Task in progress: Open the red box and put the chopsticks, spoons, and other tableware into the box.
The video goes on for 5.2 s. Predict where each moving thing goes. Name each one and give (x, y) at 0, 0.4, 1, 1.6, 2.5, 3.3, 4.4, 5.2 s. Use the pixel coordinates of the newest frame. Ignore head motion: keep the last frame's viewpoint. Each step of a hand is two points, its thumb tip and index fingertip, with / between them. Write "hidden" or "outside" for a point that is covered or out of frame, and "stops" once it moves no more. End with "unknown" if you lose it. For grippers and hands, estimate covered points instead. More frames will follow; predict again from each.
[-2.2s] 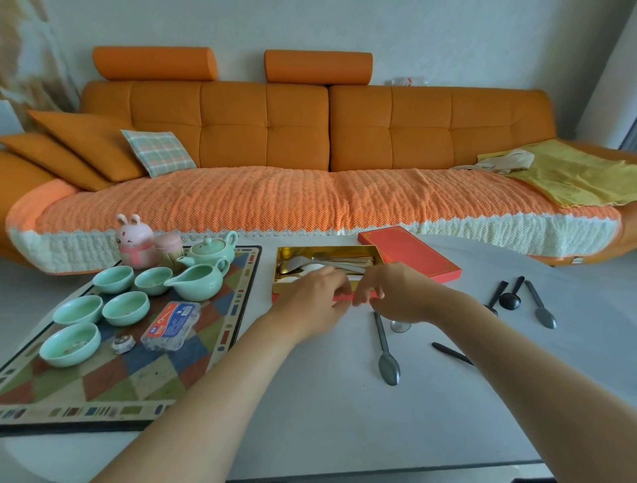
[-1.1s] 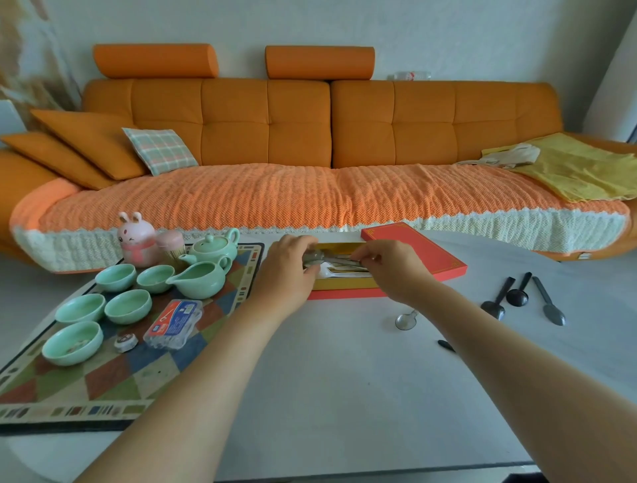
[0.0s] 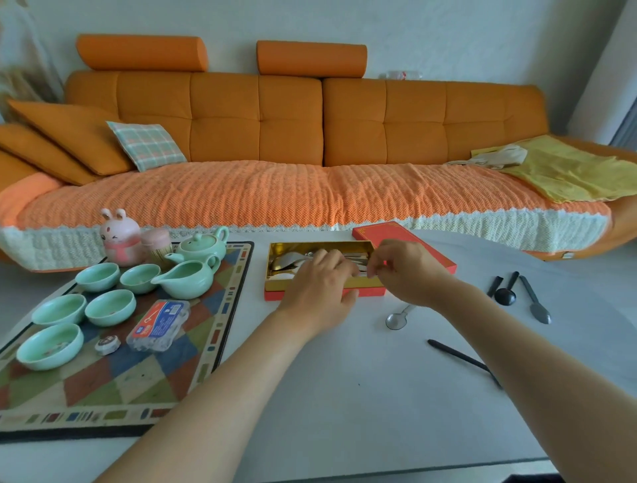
clear plastic spoon: (400, 318) (400, 316) (343, 263) (328, 256) hidden hidden hidden hidden
black plastic soup spoon: (494, 288) (494, 288) (494, 288) (494, 288) (494, 288) (475, 304) (329, 264) (344, 275)
left hand: (358, 287)/(355, 271) (401, 330)/(397, 301) (323, 257)/(332, 262) (313, 254)/(311, 238) (371, 269)/(378, 255) (465, 307)/(458, 295) (308, 265)/(316, 250) (339, 278)/(340, 261)
right hand: (388, 268)/(369, 276) (410, 313)/(390, 311) (369, 272)/(353, 270) (351, 241)/(341, 240) (430, 268)/(401, 268) (466, 302)/(456, 295) (362, 256)/(340, 259) (382, 265)/(364, 268)

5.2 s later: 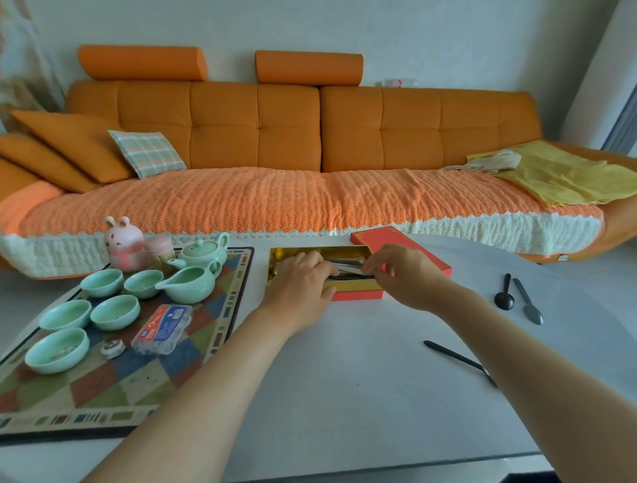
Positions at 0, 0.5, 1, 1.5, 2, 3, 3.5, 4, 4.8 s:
long black plastic spoon: (464, 359) (474, 364) (401, 319) (334, 262) (322, 267) hidden hidden hidden hidden
small black round spoon: (505, 294) (505, 294) (505, 294) (505, 294) (505, 294) (505, 294) (505, 294) (470, 307) (340, 318)
dark gray plastic spoon: (529, 303) (529, 303) (529, 303) (529, 303) (529, 303) (529, 303) (529, 303) (458, 313) (334, 330)
left hand: (337, 282)/(338, 266) (415, 340)/(416, 323) (401, 307)/(379, 277) (326, 265)/(332, 259) (304, 264)/(311, 259) (354, 276)/(357, 259) (475, 299)/(474, 278) (463, 318)/(467, 303) (339, 315)/(342, 309)
right hand: (378, 269)/(361, 272) (442, 359)/(448, 352) (399, 299)/(393, 299) (366, 256)/(361, 246) (343, 267)/(337, 266) (378, 273)/(368, 261) (499, 306)/(494, 287) (493, 322)/(481, 320) (346, 323)/(338, 314)

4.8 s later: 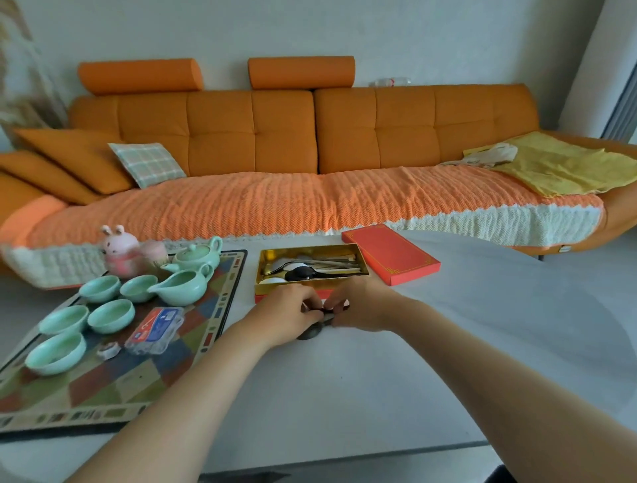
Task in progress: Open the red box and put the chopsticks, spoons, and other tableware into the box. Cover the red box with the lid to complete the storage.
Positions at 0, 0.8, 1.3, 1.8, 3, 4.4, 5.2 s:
small black round spoon: (325, 315) (304, 265) (301, 270) hidden hidden hidden hidden
dark gray plastic spoon: (318, 327) (328, 332) (328, 332) (328, 332) (310, 257) hidden hidden
red box lid: (390, 253) (390, 253) (390, 253) (390, 253) (390, 253) (393, 253) (392, 237)
left hand: (323, 311)/(326, 306) (290, 259)/(296, 249) (290, 272)/(292, 254) (294, 284)/(296, 260) (292, 259)/(287, 244) (394, 269)/(392, 243) (380, 246)/(380, 217)
right hand: (330, 319)/(323, 311) (336, 260)/(321, 263) (325, 263)/(308, 264) (325, 280)/(312, 284) (339, 255)/(320, 255) (393, 279)/(404, 263) (409, 269)/(426, 230)

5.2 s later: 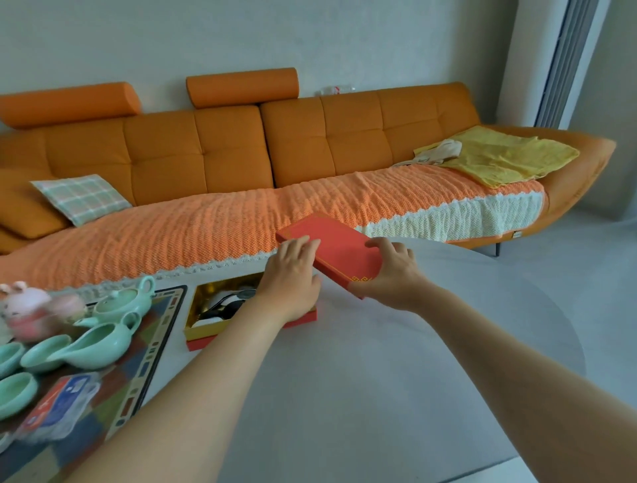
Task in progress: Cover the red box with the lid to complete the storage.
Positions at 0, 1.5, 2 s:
red box lid: (335, 252) (237, 296) (244, 297)
left hand: (319, 266)/(316, 235) (212, 307)/(200, 290) (234, 332)/(222, 278)
right hand: (352, 287)/(367, 242) (267, 307)/(265, 276) (275, 323)/(265, 271)

